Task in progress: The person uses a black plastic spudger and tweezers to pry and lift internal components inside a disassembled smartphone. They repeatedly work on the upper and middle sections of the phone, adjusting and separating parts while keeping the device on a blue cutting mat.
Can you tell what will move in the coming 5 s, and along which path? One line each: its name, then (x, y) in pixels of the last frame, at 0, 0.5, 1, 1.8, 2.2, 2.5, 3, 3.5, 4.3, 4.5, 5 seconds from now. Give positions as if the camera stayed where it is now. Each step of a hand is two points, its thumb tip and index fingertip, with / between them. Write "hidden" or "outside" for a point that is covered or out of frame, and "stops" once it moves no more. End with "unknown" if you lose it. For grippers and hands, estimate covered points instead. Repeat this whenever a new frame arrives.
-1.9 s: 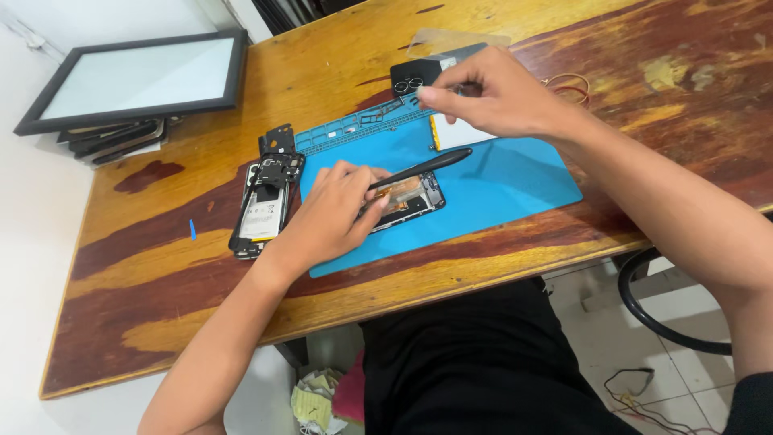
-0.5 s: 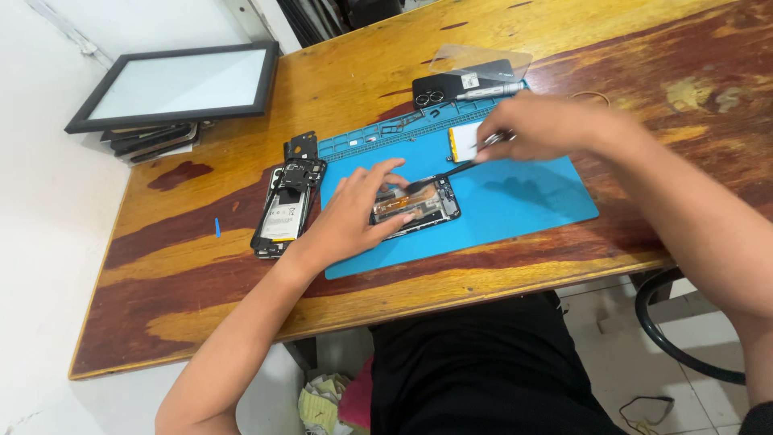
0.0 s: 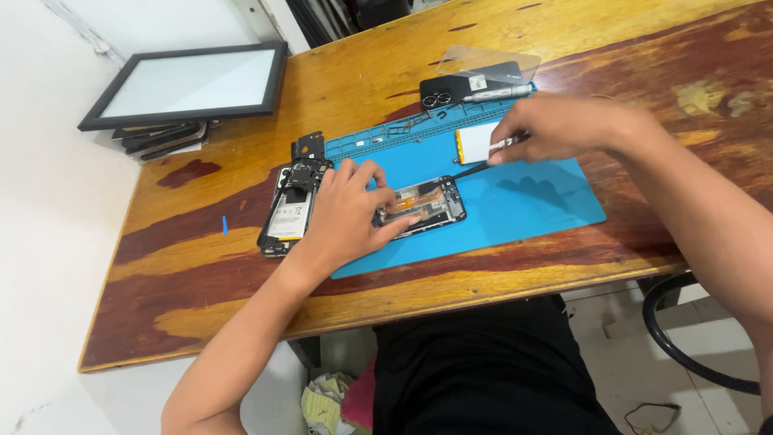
black long-handled cleaning brush: (471, 170) (462, 177) (468, 172) (459, 177) (436, 185) (469, 172) (462, 173) (463, 168) (469, 172) (453, 176) (467, 159)
metal tweezers: (507, 143) (491, 155) (504, 146) (491, 155) (473, 167) (507, 145) (499, 150) (495, 145) (505, 145) (488, 156) (505, 132)
left hand: (412, 224)/(389, 208) (413, 222)/(389, 199) (413, 225)/(391, 196) (409, 225)/(386, 194) (410, 227)/(383, 193) (408, 227)/(382, 194) (408, 228)/(382, 195) (411, 227)/(382, 194) (407, 226)/(381, 194) (408, 226)/(380, 193) (409, 223)/(406, 194)
right hand: (488, 166)/(488, 154) (483, 172)/(483, 159) (478, 173)/(482, 164) (473, 176)/(478, 162) (457, 187)/(462, 171) (483, 174)/(493, 162) (477, 173)/(485, 156) (481, 167)/(485, 143) (484, 173)/(498, 161) (468, 178)/(476, 166) (489, 151)/(490, 136)

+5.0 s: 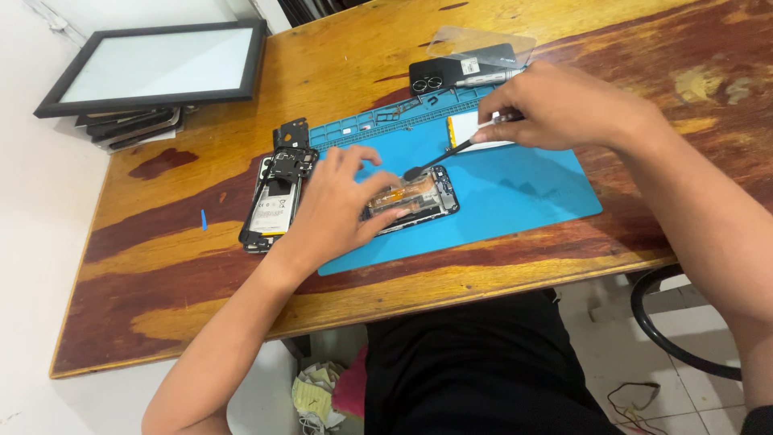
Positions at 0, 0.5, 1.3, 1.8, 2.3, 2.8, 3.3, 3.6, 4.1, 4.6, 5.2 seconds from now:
black long-handled cleaning brush: (459, 149) (473, 151) (464, 144) (457, 149) (429, 168) (433, 172) (452, 165) (440, 169) (465, 138) (445, 144) (446, 155)
metal tweezers: (496, 120) (501, 121) (489, 122) (481, 129) (458, 151) (465, 156) (481, 145) (470, 154) (476, 145) (482, 136) (477, 122)
left hand: (402, 215)/(399, 185) (399, 212)/(408, 181) (400, 212)/(404, 180) (397, 215)/(404, 179) (392, 219)/(400, 179) (393, 221)/(400, 181) (392, 221)/(399, 181) (392, 220)/(400, 182) (394, 219)/(404, 179) (391, 219)/(386, 210) (367, 220)/(361, 205)
right hand: (481, 140)/(482, 124) (495, 141)/(497, 125) (472, 142)/(474, 123) (461, 149)/(465, 133) (451, 171)/(452, 152) (454, 173)/(455, 162) (457, 171)/(464, 160) (453, 175)/(457, 165) (487, 138)/(489, 128) (477, 153)/(474, 134) (466, 141)/(469, 124)

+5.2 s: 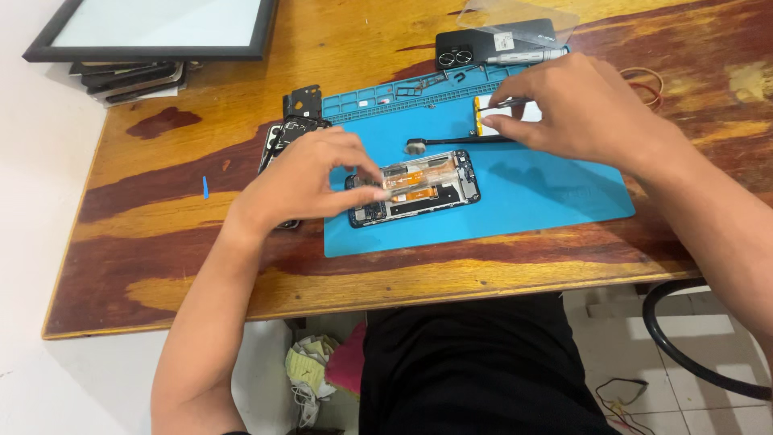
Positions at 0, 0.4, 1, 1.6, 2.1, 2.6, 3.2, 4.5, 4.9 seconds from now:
black long-handled cleaning brush: (476, 140) (476, 140) (476, 140) (476, 140) (476, 140) (476, 140) (481, 130) (507, 96) (474, 122)
metal tweezers: (507, 104) (476, 141) (419, 208) (421, 210) (422, 201) (526, 115) (522, 118) (555, 78) (571, 78)
left hand: (379, 200)/(374, 184) (385, 219)/(385, 193) (387, 211)/(383, 196) (394, 190)/(378, 188) (395, 183)/(379, 185) (395, 162)/(385, 155) (401, 183)/(392, 177) (366, 141)/(375, 121) (407, 180)/(417, 157)
right hand: (492, 124)/(497, 105) (446, 214)/(448, 195) (440, 237)/(425, 225) (433, 243)/(423, 229) (435, 233)/(426, 214) (518, 82)/(515, 96) (496, 130)/(490, 116) (528, 107)/(507, 85) (541, 41)/(502, 62)

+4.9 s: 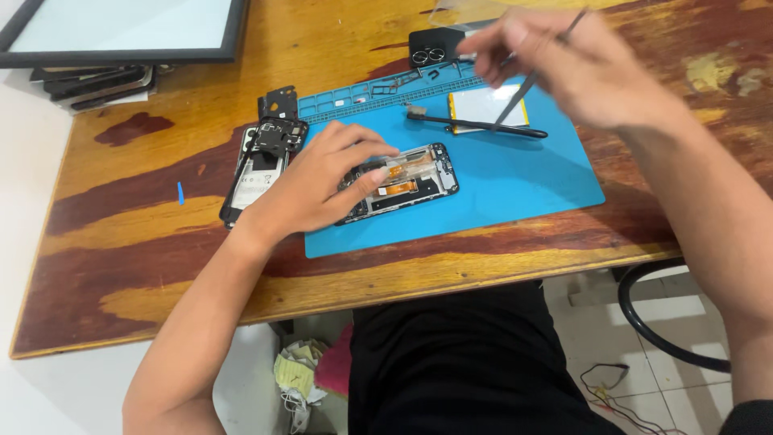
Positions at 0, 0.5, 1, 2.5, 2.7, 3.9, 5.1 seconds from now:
black long-handled cleaning brush: (476, 124) (476, 124) (476, 124) (476, 124) (476, 124) (476, 124) (503, 153)
metal tweezers: (536, 73) (479, 126) (479, 125) (481, 115) (490, 102) hidden hidden
left hand: (384, 178)/(393, 155) (385, 219)/(389, 162) (384, 217)/(389, 164) (432, 198)/(443, 158) (437, 199)/(443, 167) (389, 139)/(394, 131) (425, 208)/(431, 189)
right hand: (506, 37)/(471, 59) (448, 121)/(461, 153) (450, 116)/(463, 148) (452, 94)/(466, 138) (462, 80)/(474, 128) (498, 49)/(500, 49) (520, 153)/(505, 150)

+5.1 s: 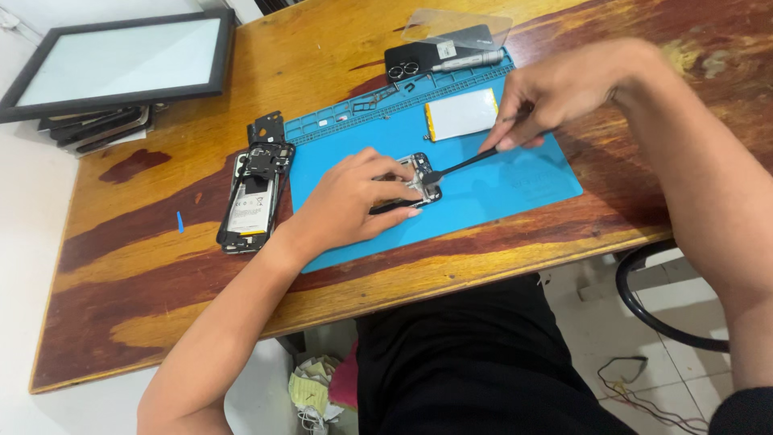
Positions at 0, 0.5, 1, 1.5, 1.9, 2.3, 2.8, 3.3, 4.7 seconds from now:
black long-handled cleaning brush: (478, 157) (486, 153) (478, 153) (473, 135) (476, 150) (476, 155) (469, 147) (476, 166) (410, 193)
left hand: (412, 217)/(416, 198) (411, 218)/(415, 196) (411, 217)/(415, 195) (409, 217)/(413, 196) (409, 217)/(413, 196) (409, 218)/(413, 196) (410, 217)/(416, 194) (409, 219)/(415, 197) (330, 247)/(339, 179)
right hand: (501, 155)/(487, 153) (499, 152)/(483, 150) (492, 155)/(481, 154) (492, 148)/(485, 147) (498, 145)/(489, 145) (497, 152)/(482, 148) (489, 153)/(485, 152) (500, 160)/(483, 162) (459, 185)/(463, 172)

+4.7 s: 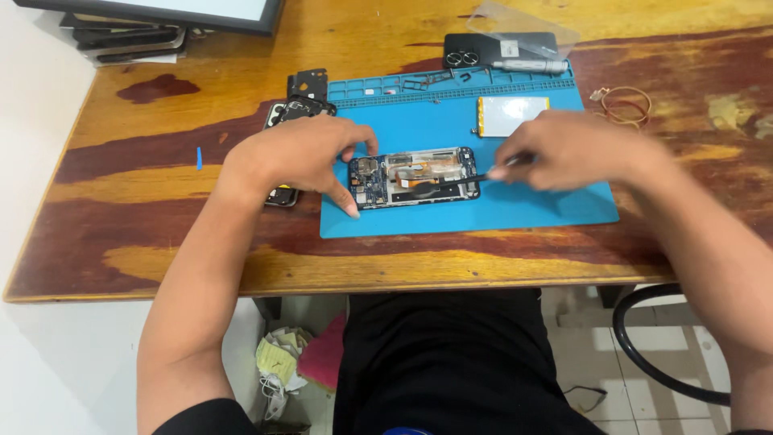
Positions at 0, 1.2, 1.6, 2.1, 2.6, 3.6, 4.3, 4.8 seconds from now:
black long-handled cleaning brush: (475, 179) (452, 163) (427, 155) (423, 158) (428, 152) (431, 151) (424, 164) (416, 169)
left hand: (348, 219)/(370, 152) (353, 224)/(373, 157) (371, 204)/(375, 148) stops
right hand: (491, 186)/(496, 175) (447, 171)/(467, 156) (461, 170)/(414, 149) (459, 177)/(418, 158) (455, 170)/(426, 152) (454, 174)/(427, 156) (444, 175)/(411, 157) (435, 184)/(406, 169)

